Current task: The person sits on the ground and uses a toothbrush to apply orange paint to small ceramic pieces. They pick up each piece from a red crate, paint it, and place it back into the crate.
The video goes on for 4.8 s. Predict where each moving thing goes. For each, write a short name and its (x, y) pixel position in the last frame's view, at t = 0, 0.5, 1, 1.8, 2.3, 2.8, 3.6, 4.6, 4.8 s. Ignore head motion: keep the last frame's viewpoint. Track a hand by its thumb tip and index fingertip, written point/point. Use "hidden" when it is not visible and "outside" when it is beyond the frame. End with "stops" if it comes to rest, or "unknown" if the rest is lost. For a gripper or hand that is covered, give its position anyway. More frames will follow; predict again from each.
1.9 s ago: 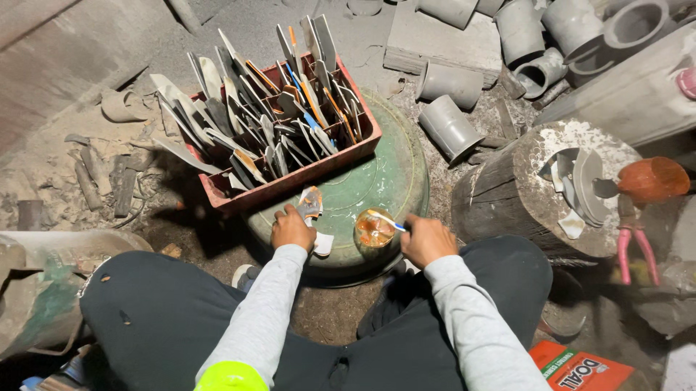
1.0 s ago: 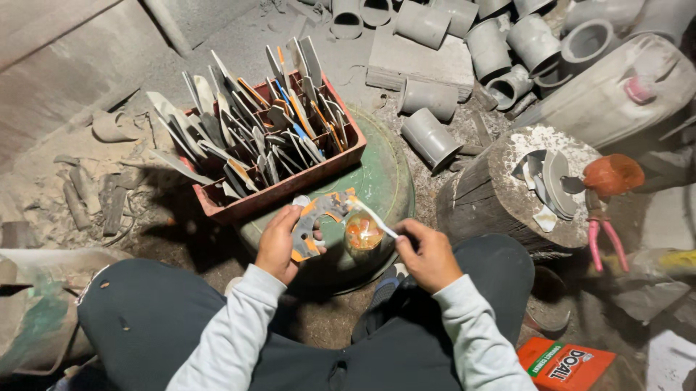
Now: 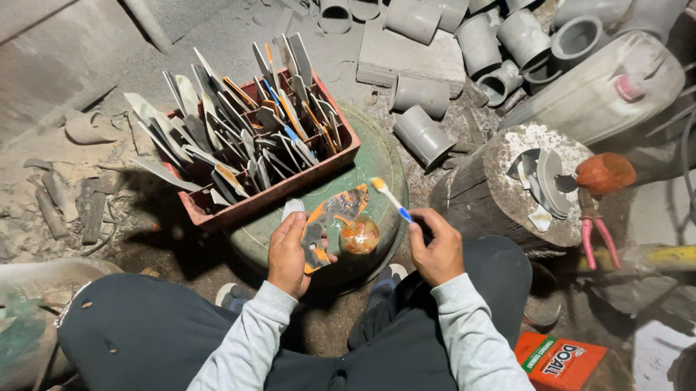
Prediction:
blue and white toothbrush: (400, 209) (372, 233) (357, 239) (386, 240) (387, 270) (374, 226) (361, 228) (384, 223) (422, 205)
curved orange and dark gray flat piece: (325, 217) (321, 221) (324, 226) (313, 204) (308, 202) (328, 215) (323, 209) (332, 214) (336, 209)
left hand: (299, 216)/(316, 218) (297, 216)/(313, 216) (289, 215)/(314, 222) (288, 211)/(304, 207) (283, 209)/(298, 201) (296, 212)/(318, 210) (292, 214)/(313, 208) (300, 220)/(319, 212) (301, 221)/(322, 214)
right hand: (413, 224)/(411, 214) (392, 242)/(388, 231) (374, 256)/(371, 242) (396, 244)/(395, 234) (401, 269)/(403, 267) (381, 240)/(380, 231) (379, 244)/(379, 235) (402, 234)/(400, 226) (430, 218)/(431, 212)

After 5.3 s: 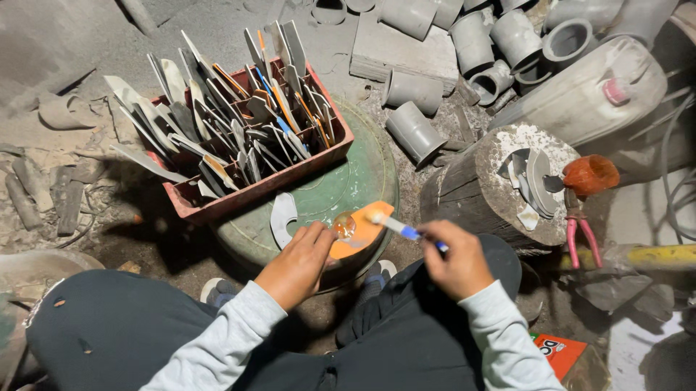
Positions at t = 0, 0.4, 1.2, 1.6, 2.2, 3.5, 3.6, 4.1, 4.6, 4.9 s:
blue and white toothbrush: (405, 230) (390, 242) (376, 236) (374, 232) (406, 245) (392, 230) (412, 211) (399, 217) (396, 217) (402, 213)
curved orange and dark gray flat piece: (357, 236) (355, 226) (338, 211) (332, 204) (331, 202) (344, 217) (347, 218) (351, 223) stops
left hand: (327, 260)/(334, 234) (314, 252)/(327, 225) (315, 237)/(314, 212) (312, 236)/(308, 213) (308, 232)/(306, 210) (305, 243)/(315, 214) (301, 244)/(316, 214) (305, 248)/(321, 217) (313, 245)/(321, 216) (311, 248)/(323, 217)
right hand: (425, 242)/(419, 229) (418, 245)/(412, 232) (386, 238)/(383, 231) (384, 233)/(383, 228) (417, 249)/(418, 246) (413, 235)/(408, 223) (419, 230)/(415, 218) (415, 231)/(410, 220) (407, 235)/(403, 226) (415, 226)/(410, 215)

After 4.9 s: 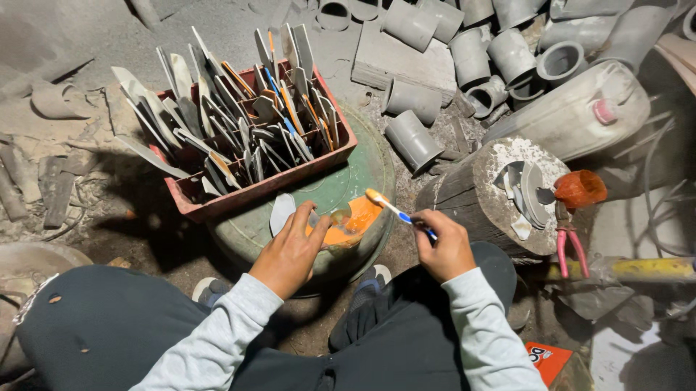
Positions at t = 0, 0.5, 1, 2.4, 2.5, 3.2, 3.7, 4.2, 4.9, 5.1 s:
blue and white toothbrush: (402, 216) (395, 229) (402, 222) (396, 232) (406, 220) (402, 223) (393, 227) (386, 238) (419, 274) (413, 271)
curved orange and dark gray flat piece: (352, 225) (354, 218) (356, 222) (359, 224) (361, 226) (365, 226) (346, 192) (353, 209) (374, 320) (368, 323)
left hand: (311, 248)/(325, 218) (314, 241)/(323, 215) (310, 248)/(325, 217) (319, 247)/(335, 219) (311, 252)/(336, 218) (319, 245)/(339, 216) (332, 232)/(352, 222) (342, 242)/(358, 250) (334, 318)/(366, 331) (330, 334)/(361, 338)
right hand: (414, 230)/(410, 219) (414, 240)/(407, 227) (423, 237)/(412, 226) (419, 239)/(412, 229) (420, 234)/(414, 225) (430, 238)/(424, 225) (363, 265)/(379, 225) (358, 271)/(366, 247) (454, 321)/(408, 321) (429, 288)/(406, 302)

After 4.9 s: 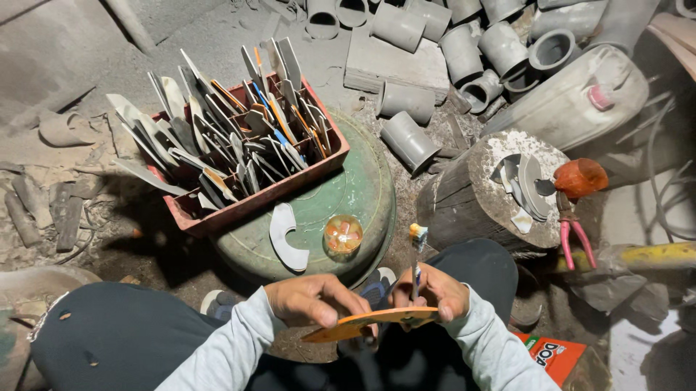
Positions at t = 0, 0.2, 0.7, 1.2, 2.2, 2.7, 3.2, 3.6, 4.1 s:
blue and white toothbrush: (415, 272) (410, 269) (360, 234) (373, 228) (384, 221) (368, 229) (373, 223) (390, 215) (361, 236)
curved orange and dark gray flat piece: (372, 320) (365, 324) (310, 227) (312, 222) (326, 236) (330, 237) (326, 232) stops
left hand: (330, 321)/(365, 332) (327, 336)/(360, 339) (297, 257)/(293, 233) (303, 250)/(295, 228) (304, 238)/(336, 236) (309, 237)/(340, 239) (302, 236)/(336, 237) (300, 233)/(335, 237) (302, 230)/(335, 233)
right hand: (451, 317)/(409, 319) (426, 285)/(406, 300) (378, 243)/(370, 230) (384, 234)/(383, 227) (387, 237)/(386, 227) (383, 242)/(379, 234) (382, 237)/(382, 229) (403, 230)/(400, 220) (379, 249)/(373, 239)

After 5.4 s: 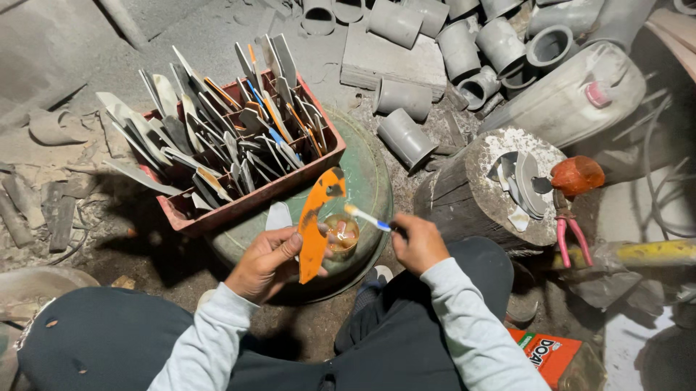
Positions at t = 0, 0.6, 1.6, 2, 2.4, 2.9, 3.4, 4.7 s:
blue and white toothbrush: (381, 224) (364, 230) (381, 227) (375, 247) (369, 255) (384, 224) (374, 247) (379, 233)
curved orange and dark gray flat piece: (313, 223) (314, 226) (326, 240) (331, 243) (332, 243) (342, 250) (337, 247) (336, 244)
left hand: (297, 237)/(323, 234) (295, 253)/(292, 217) (299, 265)/(304, 235) (302, 267)/(308, 234) (305, 269)/(311, 237) (310, 277)/(319, 243) (310, 273)/(316, 242) (308, 272)/(311, 241)
right hand: (392, 230)/(389, 221) (374, 237)/(370, 230) (394, 241)/(392, 232) (403, 248)/(397, 239) (390, 268)/(387, 256) (404, 231)/(406, 226) (399, 254)/(393, 243) (398, 244)/(396, 236)

